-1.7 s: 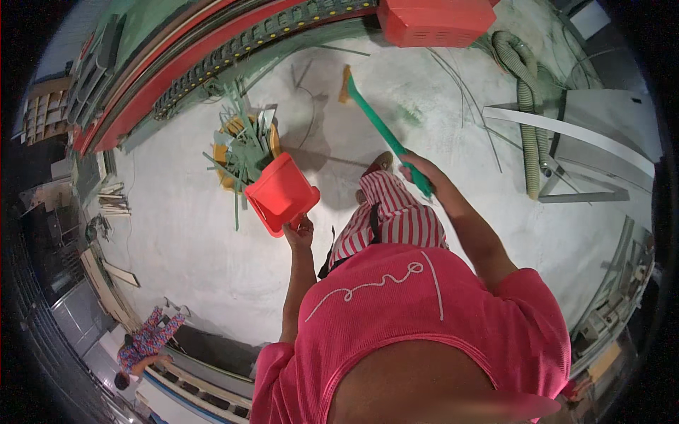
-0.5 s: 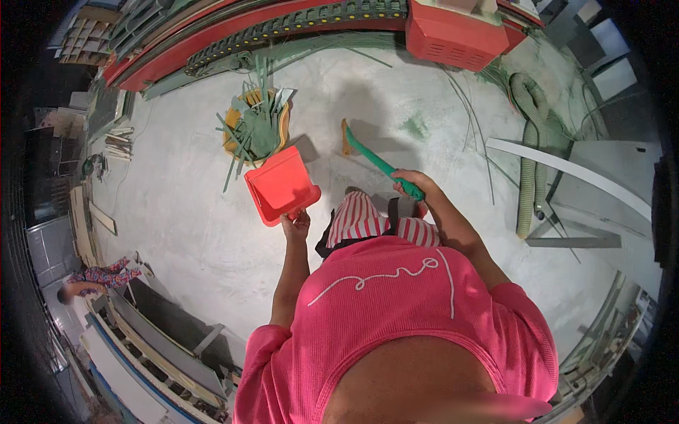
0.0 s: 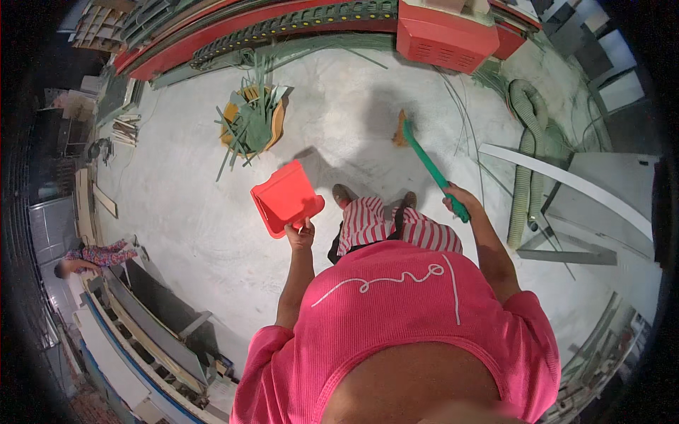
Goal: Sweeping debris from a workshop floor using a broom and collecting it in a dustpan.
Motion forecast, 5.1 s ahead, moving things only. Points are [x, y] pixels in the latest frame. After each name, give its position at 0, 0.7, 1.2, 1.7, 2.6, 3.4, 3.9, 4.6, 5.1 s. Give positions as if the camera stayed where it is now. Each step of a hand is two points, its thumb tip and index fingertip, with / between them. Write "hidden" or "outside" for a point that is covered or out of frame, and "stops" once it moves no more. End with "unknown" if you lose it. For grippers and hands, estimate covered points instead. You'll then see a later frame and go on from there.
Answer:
green-handled broom: [426, 161] [434, 172] [417, 148] [413, 132] [432, 137] [445, 143] [462, 143] [463, 164] [457, 169]
red plastic dustpan: [287, 199] [307, 237] [309, 233] [307, 220] [311, 214] [313, 208] [311, 216] [323, 226] [316, 205]
left hand: [294, 220]/[298, 215] [315, 257]/[321, 251] [313, 253]/[319, 247] [314, 244]/[321, 237] [320, 237]/[326, 237] [319, 234]/[328, 231] [319, 232]/[326, 230] [329, 241]/[338, 239] [323, 225]/[330, 224]
right hand: [445, 188]/[444, 186] [466, 192]/[462, 184] [445, 163]/[442, 165] [439, 142]/[438, 149] [452, 146]/[451, 150] [456, 176]/[456, 169] [479, 186]/[481, 178] [479, 201]/[480, 198] [475, 200]/[474, 195]

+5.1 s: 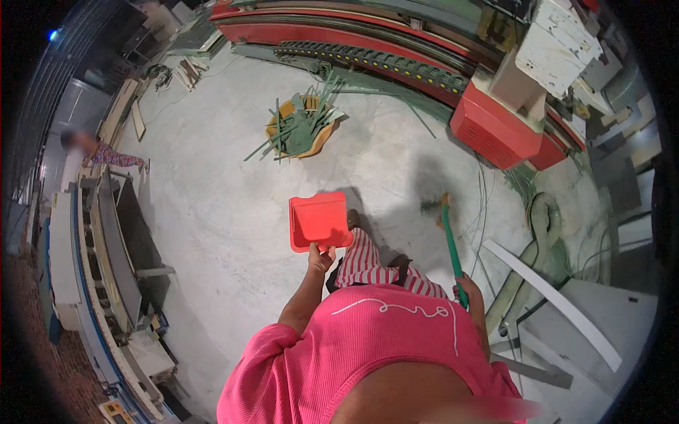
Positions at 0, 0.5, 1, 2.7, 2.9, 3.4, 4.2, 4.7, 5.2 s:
green-handled broom: [452, 246] [444, 255] [426, 220] [436, 204] [425, 215] [443, 223] [437, 244] [435, 253] [428, 250]
red plastic dustpan: [319, 222] [320, 192] [310, 162] [332, 147] [327, 153] [338, 148] [344, 166] [371, 188] [390, 196]
left hand: [316, 241]/[322, 243] [314, 205]/[322, 210] [300, 175]/[310, 181] [309, 158]/[315, 163] [308, 164]/[312, 168] [316, 157]/[320, 163] [327, 172]/[331, 176] [354, 198]/[354, 201] [384, 205]/[381, 209]
right hand: [456, 279]/[457, 276] [444, 288]/[446, 284] [422, 259]/[426, 255] [435, 221]/[428, 220] [426, 243]/[421, 240] [419, 251]/[427, 253] [415, 268]/[417, 271] [421, 289]/[423, 293] [417, 286]/[426, 285]

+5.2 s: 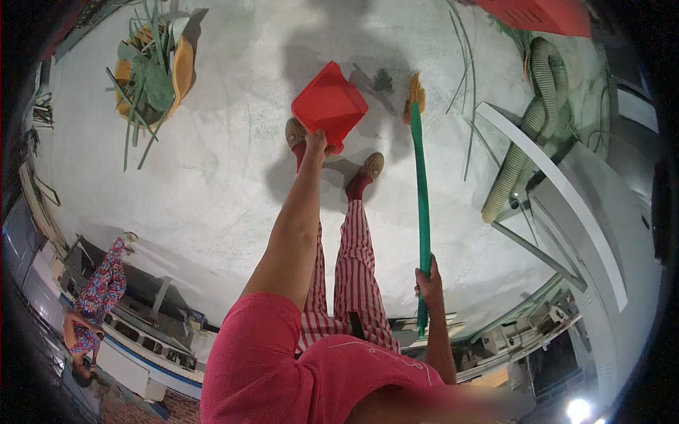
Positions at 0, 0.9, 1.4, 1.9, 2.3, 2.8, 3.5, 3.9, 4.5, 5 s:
green-handled broom: [422, 196] [419, 167] [446, 164] [384, 189] [425, 179] [372, 192] [418, 229] [144, 112] [29, 135] [39, 97]
red plastic dustpan: [330, 105] [350, 97] [347, 103] [341, 109] [337, 114] [319, 114] [187, 138] [100, 126] [73, 126] [74, 116]
small pile of green dust: [382, 81] [359, 98] [346, 108] [340, 112] [335, 115] [321, 114] [223, 112] hidden hidden hidden
left hand: [326, 128]/[324, 130] [334, 115]/[334, 120] [330, 122]/[333, 123] [328, 127]/[326, 129] [320, 132]/[322, 136] [309, 135]/[312, 137] [194, 161]/[201, 154] [118, 144]/[117, 144] [95, 135]/[85, 138] [92, 127]/[83, 132]
right hand: [421, 274]/[432, 258] [434, 245]/[445, 224] [453, 265]/[466, 243] [427, 283]/[436, 257] [421, 256]/[437, 236] [400, 307]/[412, 281] [436, 302]/[448, 287] [270, 301]/[287, 256] [54, 225]/[35, 177] [55, 206]/[56, 146]

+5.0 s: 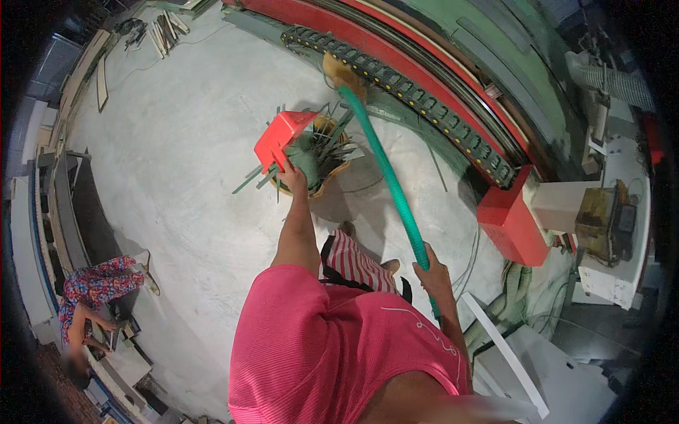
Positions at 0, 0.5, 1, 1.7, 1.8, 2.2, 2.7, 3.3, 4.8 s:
green-handled broom: [387, 172] [371, 193] [361, 192] [362, 200] [368, 205] [422, 239] [405, 254] [434, 305] [441, 346]
red plastic dustpan: [281, 138] [277, 153] [301, 157] [309, 168] [317, 172] [323, 161] [333, 191] [346, 200] [456, 271]
left hand: [290, 167]/[278, 158] [290, 169]/[277, 164] [304, 170]/[297, 169] [308, 169]/[309, 170] [308, 171]/[310, 173] [304, 169]/[307, 173] [315, 198]/[319, 202] [327, 204]/[331, 209] [439, 270]/[433, 272]
right hand: [415, 264]/[424, 245] [409, 271]/[413, 249] [402, 272]/[406, 251] [394, 270]/[398, 251] [394, 276]/[398, 260] [412, 302]/[414, 294] [406, 278]/[398, 279] [419, 316]/[415, 316] [429, 356]/[424, 354]

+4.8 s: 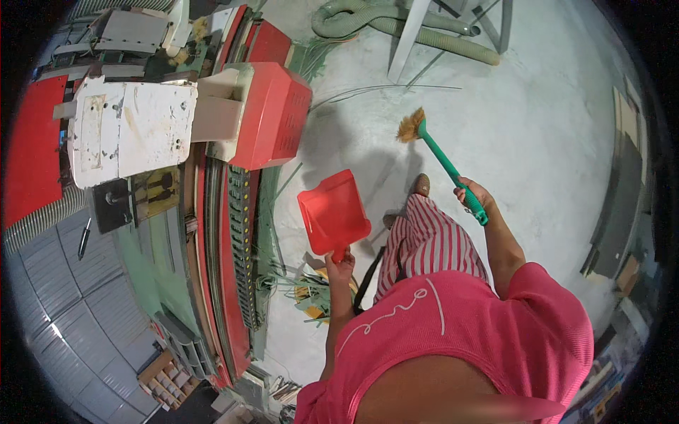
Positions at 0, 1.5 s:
green-handled broom: [442, 160] [419, 234]
red plastic dustpan: [333, 212] [340, 261]
left hand: [332, 251]/[340, 245] [338, 285]/[346, 282]
right hand: [459, 177]/[458, 184] [444, 249]/[443, 238]

